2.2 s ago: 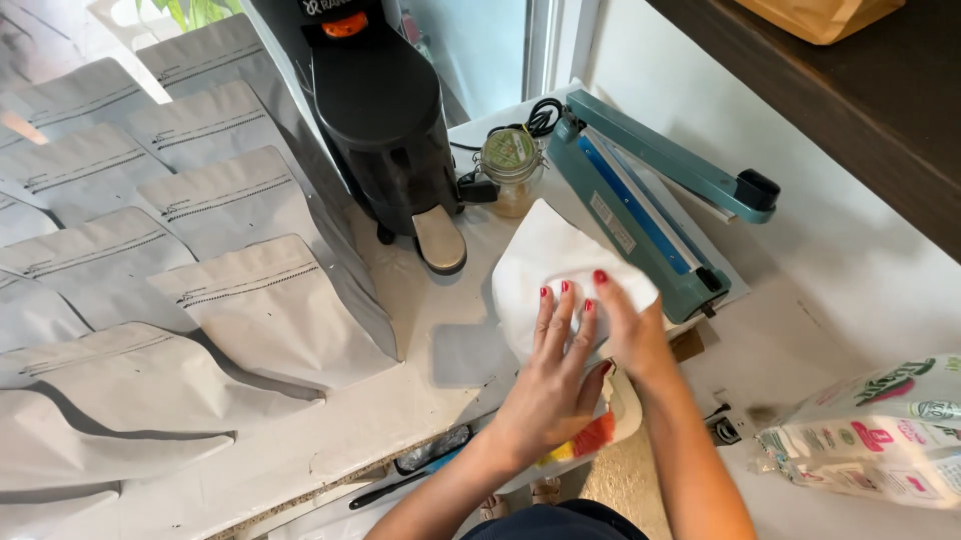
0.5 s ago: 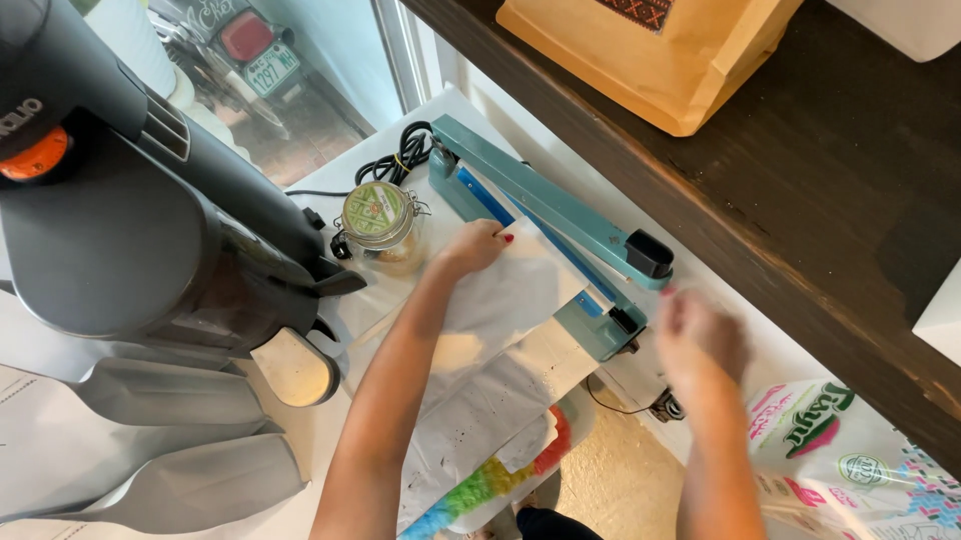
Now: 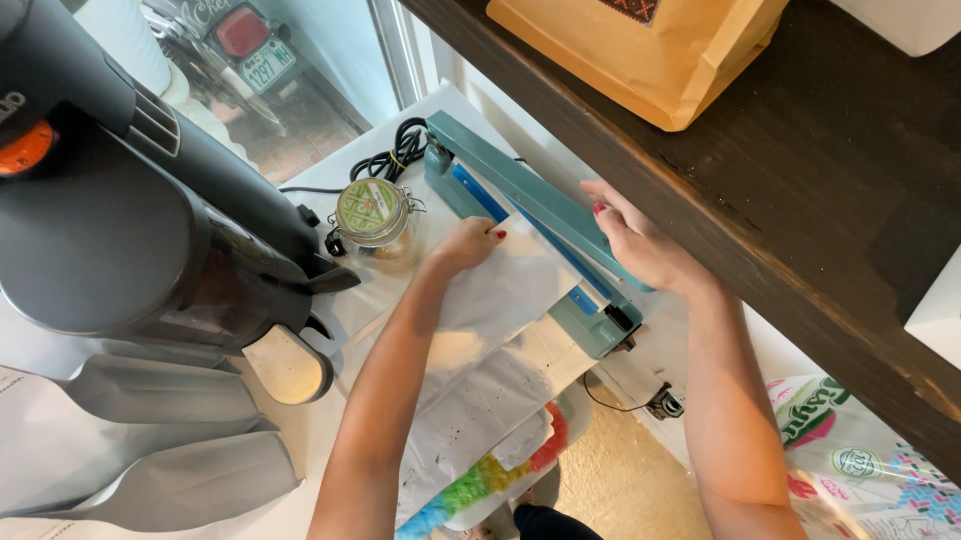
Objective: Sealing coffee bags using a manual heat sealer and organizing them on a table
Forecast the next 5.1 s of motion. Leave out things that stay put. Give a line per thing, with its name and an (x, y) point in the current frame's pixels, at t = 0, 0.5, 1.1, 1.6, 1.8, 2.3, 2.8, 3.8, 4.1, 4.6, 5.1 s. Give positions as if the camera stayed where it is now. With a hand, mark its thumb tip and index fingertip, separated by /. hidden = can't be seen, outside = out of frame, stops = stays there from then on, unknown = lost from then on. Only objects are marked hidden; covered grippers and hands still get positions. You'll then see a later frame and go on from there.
white coffee pouch: (480, 305) (485, 303) (482, 299) (486, 303) (493, 311) (462, 480) (413, 446) (423, 474) (439, 449) (416, 419) (415, 433)
teal heat sealer with lever arm: (541, 199) (527, 207) (526, 216) (528, 214) (543, 206) (547, 215) stops
left hand: (502, 231)/(495, 244) (500, 232)/(498, 241) (506, 231)/(500, 237) (507, 237)/(497, 237) (508, 250)/(495, 251) (510, 415)/(510, 407) (373, 424)/(339, 402) (314, 462)/(312, 452) (356, 461)/(334, 451) (411, 443)/(370, 433) (412, 454)/(370, 445)
right hand: (600, 212)/(580, 195) (577, 253)/(583, 221) (562, 279)/(584, 226) (569, 269)/(588, 230) (600, 224)/(608, 209) (531, 469)/(607, 359) (399, 376)/(418, 366) (455, 351)/(451, 352) (523, 410)/(537, 376) (621, 361)/(632, 351) (621, 355)/(630, 348)

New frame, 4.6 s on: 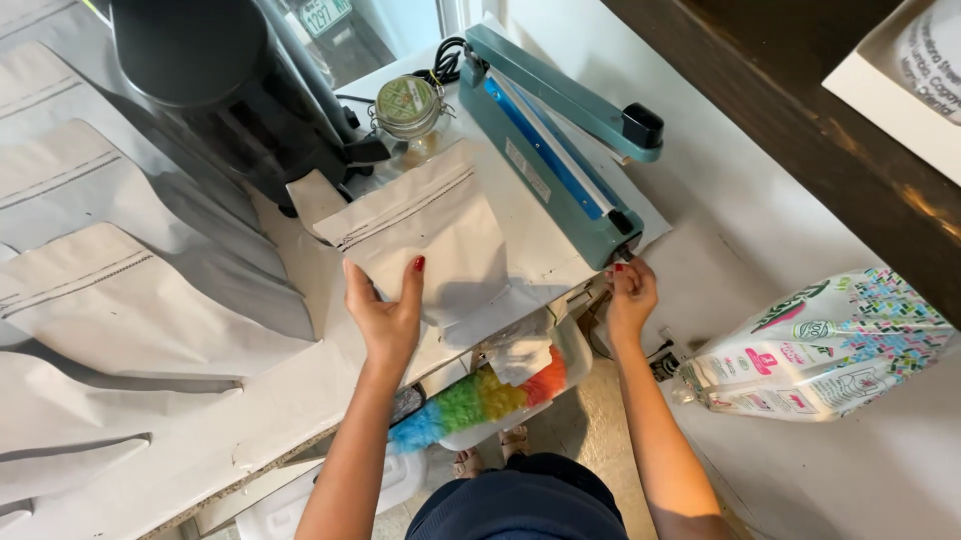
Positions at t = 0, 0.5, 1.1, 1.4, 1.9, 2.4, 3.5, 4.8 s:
white coffee pouch: (425, 243) (423, 245) (421, 244) (420, 245) (422, 244) (422, 246) (421, 245) outside
left hand: (419, 262)/(385, 246) (418, 261)/(385, 246) (419, 262)/(385, 247) (419, 263)/(385, 246) (420, 263)/(386, 246) (419, 265)/(382, 247) (418, 266)/(383, 248) outside
right hand: (619, 267)/(631, 261) (620, 262)/(629, 258) (620, 261)/(629, 258) (620, 261)/(629, 259) (621, 261)/(630, 263) (622, 262)/(629, 262) (619, 262)/(632, 258) outside

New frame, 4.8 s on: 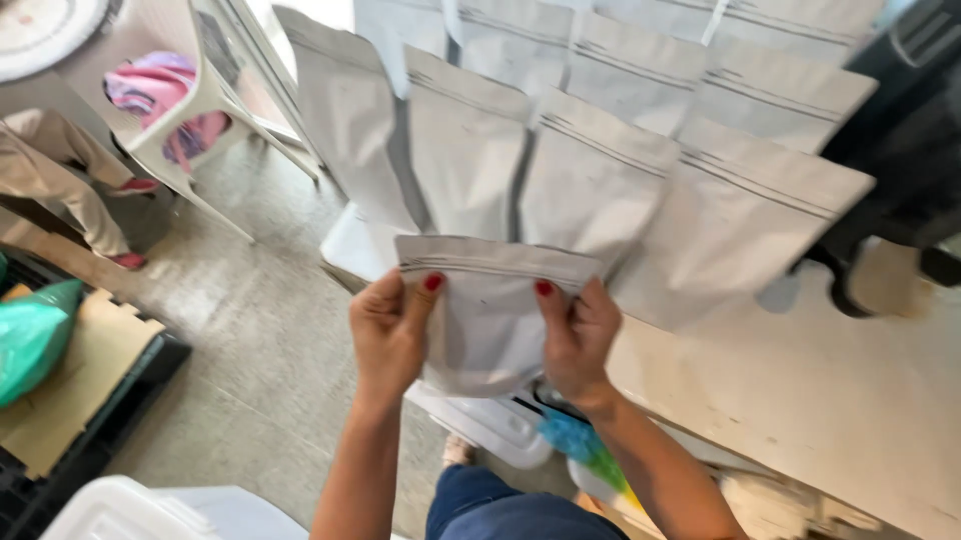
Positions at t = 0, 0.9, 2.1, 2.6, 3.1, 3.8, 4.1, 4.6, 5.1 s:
white coffee pouch: (490, 312) (322, 180) hidden hidden hidden hidden hidden hidden hidden
left hand: (439, 276)/(444, 276) (374, 264)/(300, 213) outside outside outside outside outside outside outside
right hand: (550, 285)/(551, 272) (333, 151)/(347, 142) outside outside outside outside outside outside outside

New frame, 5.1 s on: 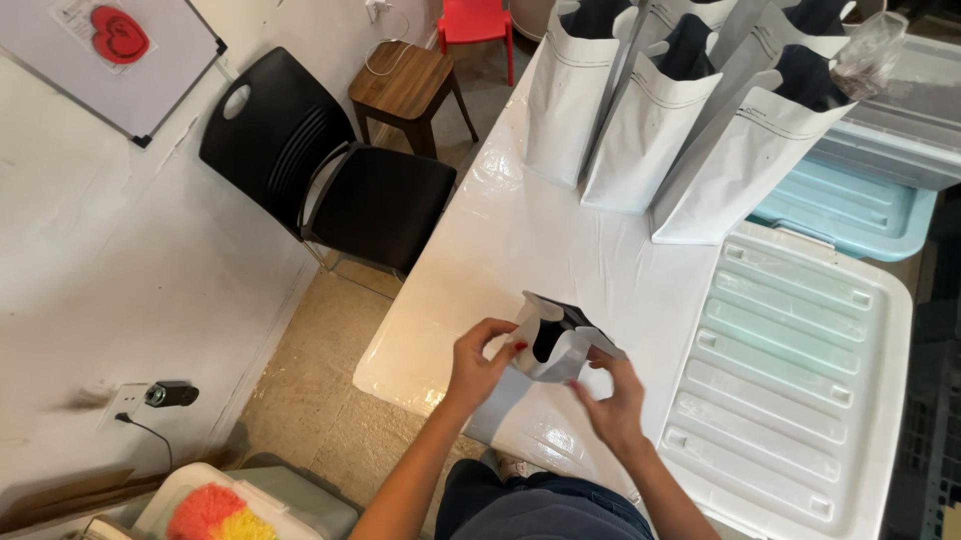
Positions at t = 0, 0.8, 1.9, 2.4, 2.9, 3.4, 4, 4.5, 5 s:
white coffee pouch: (559, 342) (564, 355) (574, 344) (558, 353) (516, 340) (137, 519) outside outside outside
left hand: (530, 345)/(521, 330) (564, 346)/(543, 311) (585, 405)/(571, 383) (548, 328)/(553, 291) (494, 324)/(496, 326) (166, 514)/(149, 498) outside outside outside
right hand: (577, 371)/(590, 356) (576, 344)/(581, 323) (573, 302)/(584, 273) (595, 372)/(583, 358) (529, 321)/(535, 314) (192, 462)/(202, 462) outside outside outside

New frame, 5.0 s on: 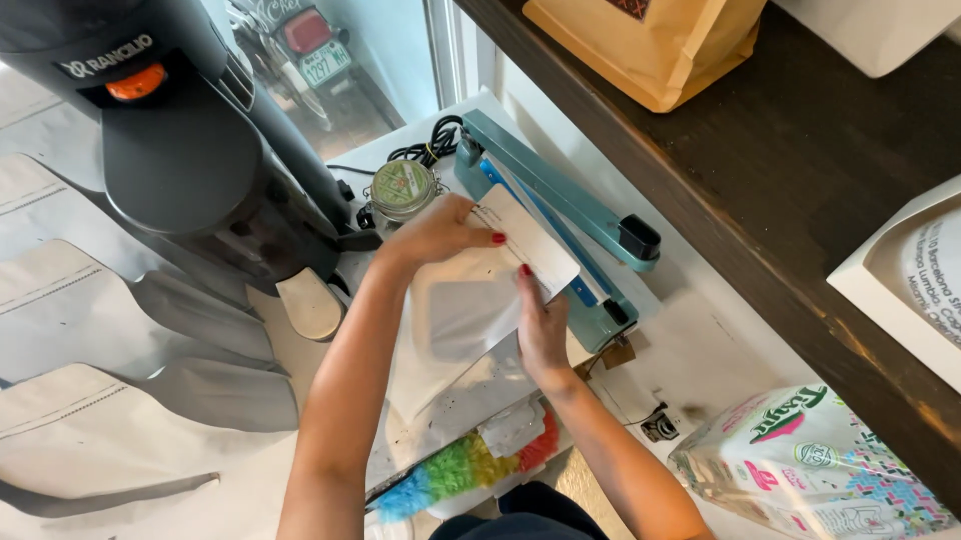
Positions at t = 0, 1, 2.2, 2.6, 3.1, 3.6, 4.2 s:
white coffee pouch: (473, 297) (430, 333) (490, 300) stops
teal heat sealer with lever arm: (557, 191) (557, 191) (557, 191) (557, 191) (557, 191) (545, 193) (537, 212)
left hand: (512, 242)/(502, 243) (406, 295)/(400, 311) (535, 247)/(526, 248) (539, 246)/(529, 248) (536, 244)/(526, 247) (540, 249)/(529, 248) (546, 251)/(539, 251)
right hand: (516, 265)/(510, 271) (488, 337)/(498, 355) (549, 283)/(539, 287) (552, 292)/(540, 292) (659, 295)/(660, 311) (578, 229)/(593, 206) (563, 266)/(600, 231)

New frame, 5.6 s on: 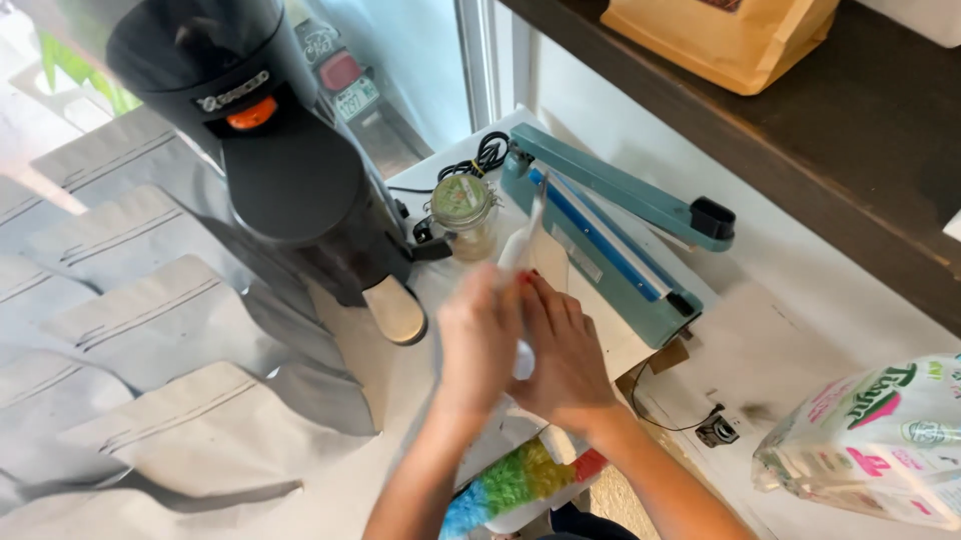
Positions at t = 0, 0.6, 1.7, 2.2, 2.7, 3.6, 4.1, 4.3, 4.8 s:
white coffee pouch: (518, 285) (563, 303) (555, 293) (550, 302) (554, 300) (541, 306) (554, 297) (547, 291) (498, 361)
teal heat sealer with lever arm: (617, 186) (617, 186) (617, 186) (617, 186) (613, 187) (584, 203) (596, 190) (604, 176) (604, 207)
left hand: (520, 285)/(510, 285) (549, 274)/(532, 294) (580, 241)/(571, 250) (576, 240)/(572, 252) (579, 238)/(576, 249) (586, 247)/(576, 250) (583, 243)/(574, 247) (571, 234)/(560, 239) (470, 293)/(474, 305)
right hand: (505, 366)/(529, 293) (600, 296)/(592, 325) (614, 265)/(599, 278) (685, 302)/(689, 328) (639, 196)/(646, 175) (615, 257)/(639, 224) (627, 222)/(641, 204) (653, 187)/(661, 173) (588, 301)/(586, 278)

